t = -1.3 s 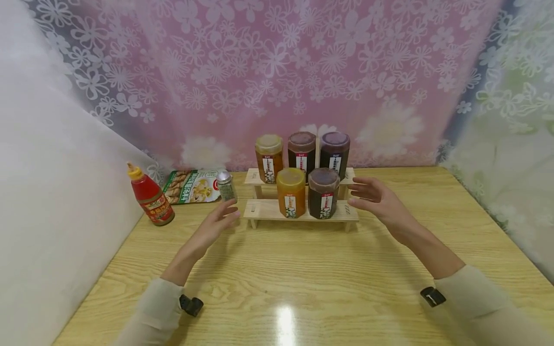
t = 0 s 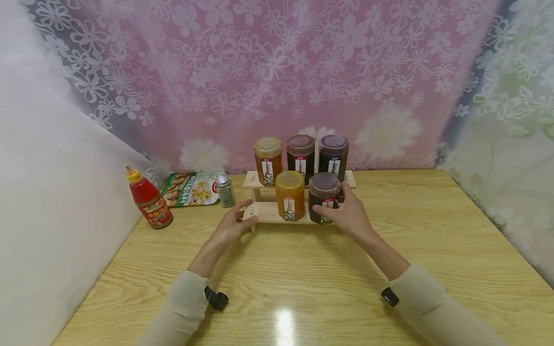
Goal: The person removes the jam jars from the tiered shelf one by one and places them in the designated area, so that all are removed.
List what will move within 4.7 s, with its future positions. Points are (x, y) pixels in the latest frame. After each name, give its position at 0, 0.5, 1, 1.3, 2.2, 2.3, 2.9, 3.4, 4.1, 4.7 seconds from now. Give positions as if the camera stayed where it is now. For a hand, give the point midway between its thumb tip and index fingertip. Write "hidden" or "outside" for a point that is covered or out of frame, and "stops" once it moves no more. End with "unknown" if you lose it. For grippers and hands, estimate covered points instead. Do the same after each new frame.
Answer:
dark red jam jar with red label: (324, 198) (340, 202) (372, 203) (389, 201) (430, 205) (431, 205) (430, 198) stops
right hand: (327, 196) (343, 200) (375, 199) (393, 198) (434, 199) (436, 198) (442, 188) (441, 188) (442, 182) (442, 167)

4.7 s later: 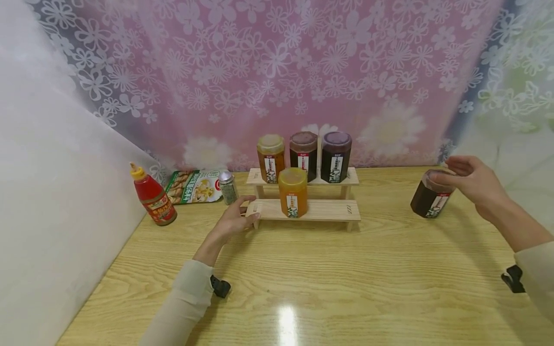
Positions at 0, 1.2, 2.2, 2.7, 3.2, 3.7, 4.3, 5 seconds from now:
orange jam jar with yellow lid: (293, 192) (293, 192) (293, 192) (293, 192) (293, 192) (293, 191) (298, 195) (330, 196)
right hand: (446, 164) (392, 185) (335, 200) (317, 197) (303, 195) (298, 194) (301, 196) (334, 194)

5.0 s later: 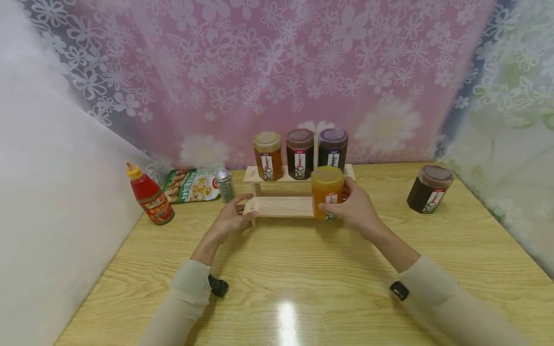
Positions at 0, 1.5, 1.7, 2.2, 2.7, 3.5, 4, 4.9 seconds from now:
orange jam jar with yellow lid: (327, 193) (384, 192) stops
right hand: (331, 192) (387, 188) (388, 190) (388, 188) (389, 186) (390, 182) (389, 162) (352, 153)

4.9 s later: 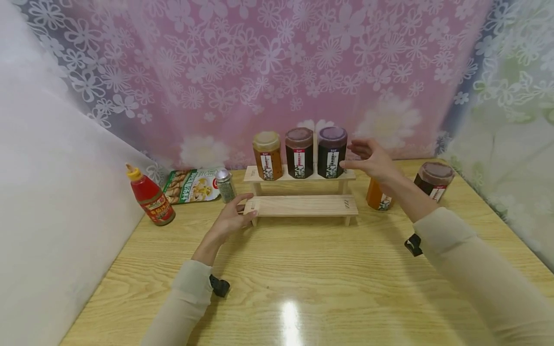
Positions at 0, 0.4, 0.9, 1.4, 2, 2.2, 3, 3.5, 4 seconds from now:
dark jam jar with purple lid: (332, 153) (332, 153) (332, 153) (334, 157) (344, 165) (349, 168) (379, 195) (402, 208) (420, 212)
right hand: (352, 151) (337, 151) (335, 149) (338, 150) (348, 159) (353, 163) (384, 187) (408, 201) (423, 207)

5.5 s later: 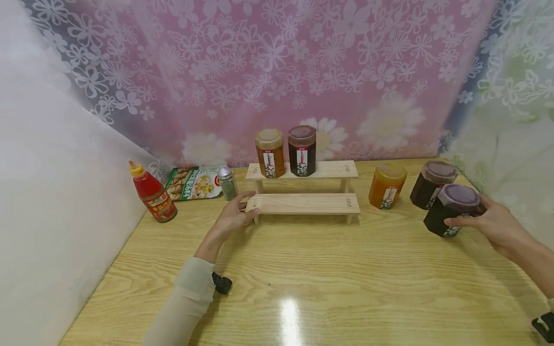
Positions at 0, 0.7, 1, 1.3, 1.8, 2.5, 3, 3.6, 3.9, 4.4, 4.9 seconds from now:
right hand: (461, 201) (460, 193) (464, 187) (465, 176) (441, 167) (393, 157) (360, 150) (322, 152) (310, 150) (306, 152) (313, 159)

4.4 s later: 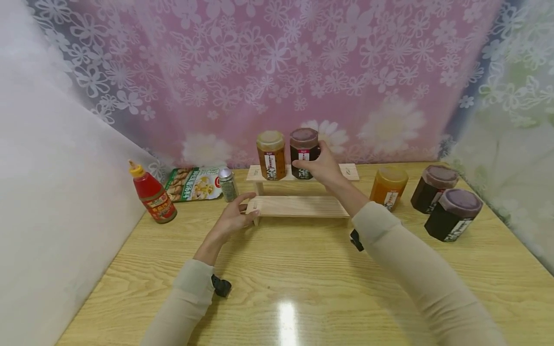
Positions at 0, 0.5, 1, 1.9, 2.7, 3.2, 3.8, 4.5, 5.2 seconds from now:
dark jam jar with pink label: (304, 154) (312, 159) (322, 167) (365, 190) (399, 211) stops
right hand: (308, 154) (314, 161) (322, 168) (367, 186) (408, 205) (409, 208) unknown

